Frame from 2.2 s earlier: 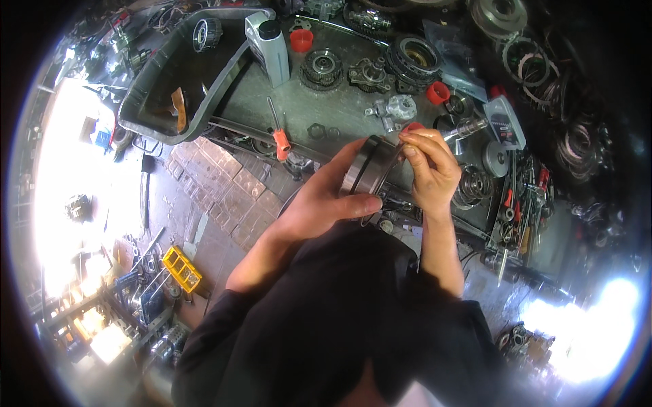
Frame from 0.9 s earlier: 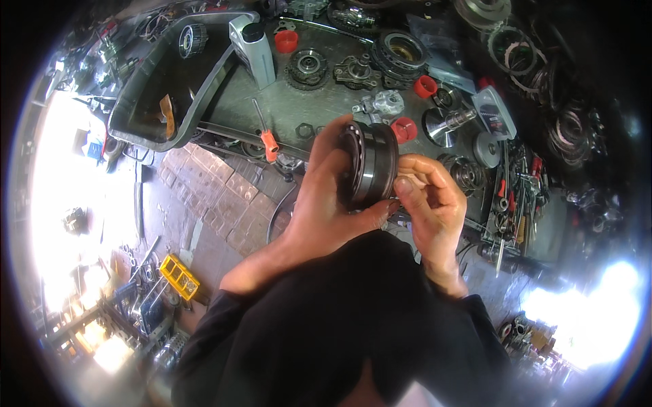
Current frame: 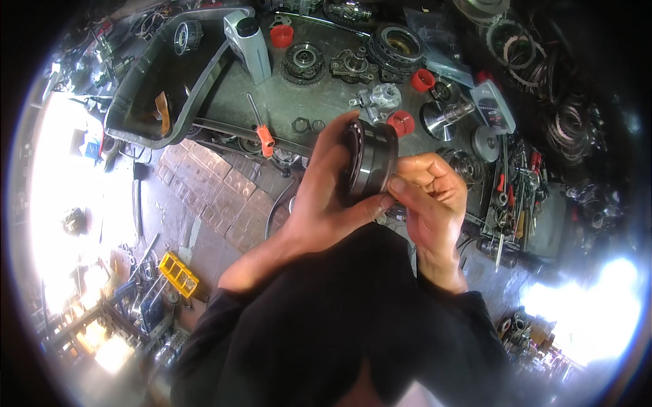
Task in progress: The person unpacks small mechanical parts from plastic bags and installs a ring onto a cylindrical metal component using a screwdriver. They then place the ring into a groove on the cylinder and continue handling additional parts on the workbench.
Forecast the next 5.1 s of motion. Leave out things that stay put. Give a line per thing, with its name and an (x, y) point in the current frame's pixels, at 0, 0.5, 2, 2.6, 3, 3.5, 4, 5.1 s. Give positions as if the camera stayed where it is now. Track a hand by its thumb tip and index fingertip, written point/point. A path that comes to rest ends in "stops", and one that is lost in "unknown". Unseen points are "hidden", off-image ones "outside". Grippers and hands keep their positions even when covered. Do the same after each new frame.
cylindrical metal drum: (370, 160) (364, 160) (444, 109) (454, 111) (448, 123) (447, 140) (434, 145) (409, 168)
clear plastic parts bag: (439, 48) (439, 48) (435, 50) (441, 56) (456, 50) (446, 47) stops
left hand: (385, 204)/(372, 158) (376, 199)/(370, 162) (452, 108)/(423, 89) (463, 111)/(432, 92) (459, 130)/(427, 105) (456, 150)/(425, 120) (445, 159)/(411, 127) (416, 188)/(384, 152)
right hand: (394, 183)/(401, 161) (392, 183)/(394, 165) (466, 42)/(476, 40) (484, 52)/(490, 50) (510, 77)/(507, 69) (544, 37)/(542, 36) (534, 44)/(538, 39) (532, 38)/(533, 34)

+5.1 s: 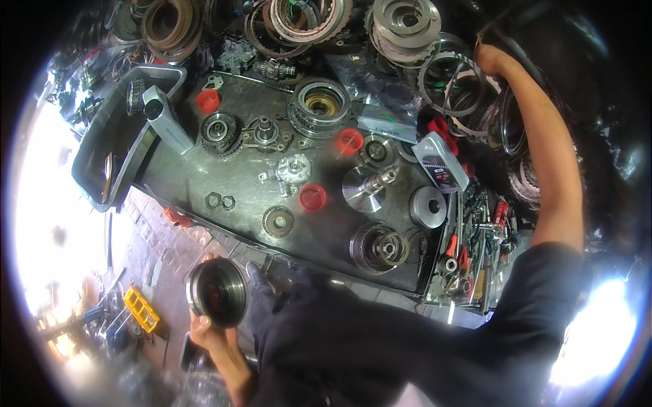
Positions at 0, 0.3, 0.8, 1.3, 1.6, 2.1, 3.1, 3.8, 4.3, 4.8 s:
cylindrical metal drum: (217, 291) (215, 286) (202, 278) (188, 286) (191, 287) (191, 284) (190, 281) (187, 285) (164, 299) (92, 335)
left hand: (205, 318)/(202, 269) (202, 311)/(199, 260) (190, 301)/(191, 256) (175, 310)/(174, 268) (179, 311)/(174, 269) (178, 307)/(175, 265) (178, 306)/(179, 266) (175, 308)/(175, 271) (155, 324)/(153, 277) (90, 350)/(86, 324)
right hand: (478, 69)/(481, 64) (471, 75)/(479, 66) (470, 76)/(474, 67) (473, 69)/(474, 69) (469, 67)/(471, 66) (469, 65)/(472, 69) (468, 67)/(470, 68) (472, 77)/(476, 76) (490, 53)/(489, 57) (70, 184)/(75, 174)

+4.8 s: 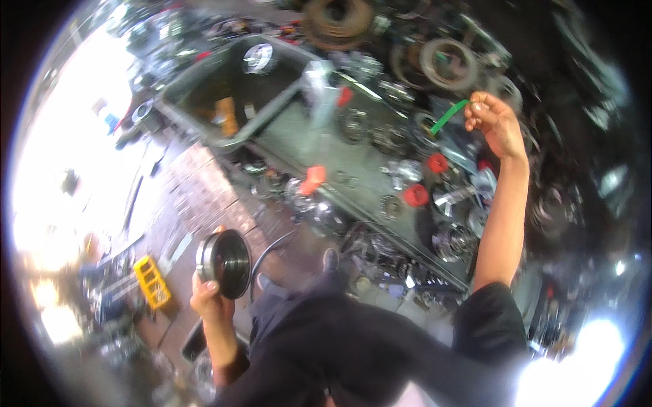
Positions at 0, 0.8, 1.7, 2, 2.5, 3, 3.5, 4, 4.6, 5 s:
cylindrical metal drum: (224, 264) (87, 229) (82, 306) (102, 376) (113, 389) (127, 346) (265, 386) (305, 395) (289, 384) (283, 377)
green plastic strip: (449, 115) hidden (96, 100) (51, 199) (163, 266) (209, 296) (303, 338) (335, 379) (323, 373) (312, 358)
left hand: (211, 286)/(209, 247) (76, 241)/(86, 223) (78, 324)/(79, 289) (103, 390)/(97, 360) (113, 399)/(107, 375) (119, 358)/(120, 329) (274, 402)/(262, 366) outside/(295, 372) (298, 398)/(282, 361) (290, 391)/(285, 364)
right hand: (475, 104)/(471, 101) (239, 81)/(241, 82) (97, 83)/(101, 79) (49, 198)/(50, 194) (167, 261)/(169, 265) (236, 250)/(238, 250) (315, 353)/(314, 352) (355, 377)/(351, 376) (343, 373)/(338, 372) (330, 370)/(325, 367)

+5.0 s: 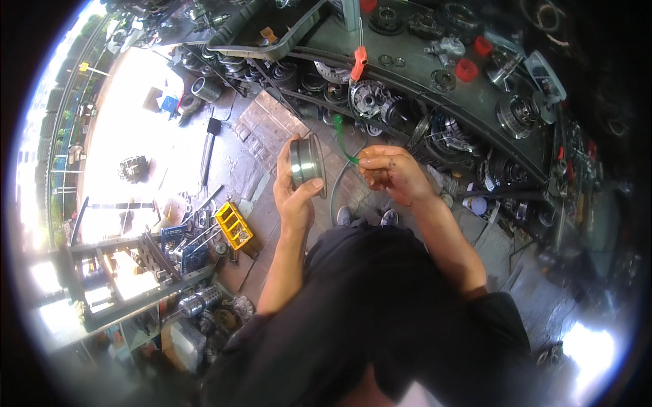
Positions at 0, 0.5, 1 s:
cylindrical metal drum: (308, 167) (296, 164) (291, 168)
green plastic strip: (341, 142) (330, 182) (339, 170)
left hand: (314, 184)/(313, 155) (304, 183)/(301, 150) (295, 186)/(288, 147)
right hand: (364, 163)/(360, 163) (348, 182)/(343, 180) (350, 170)/(347, 172)

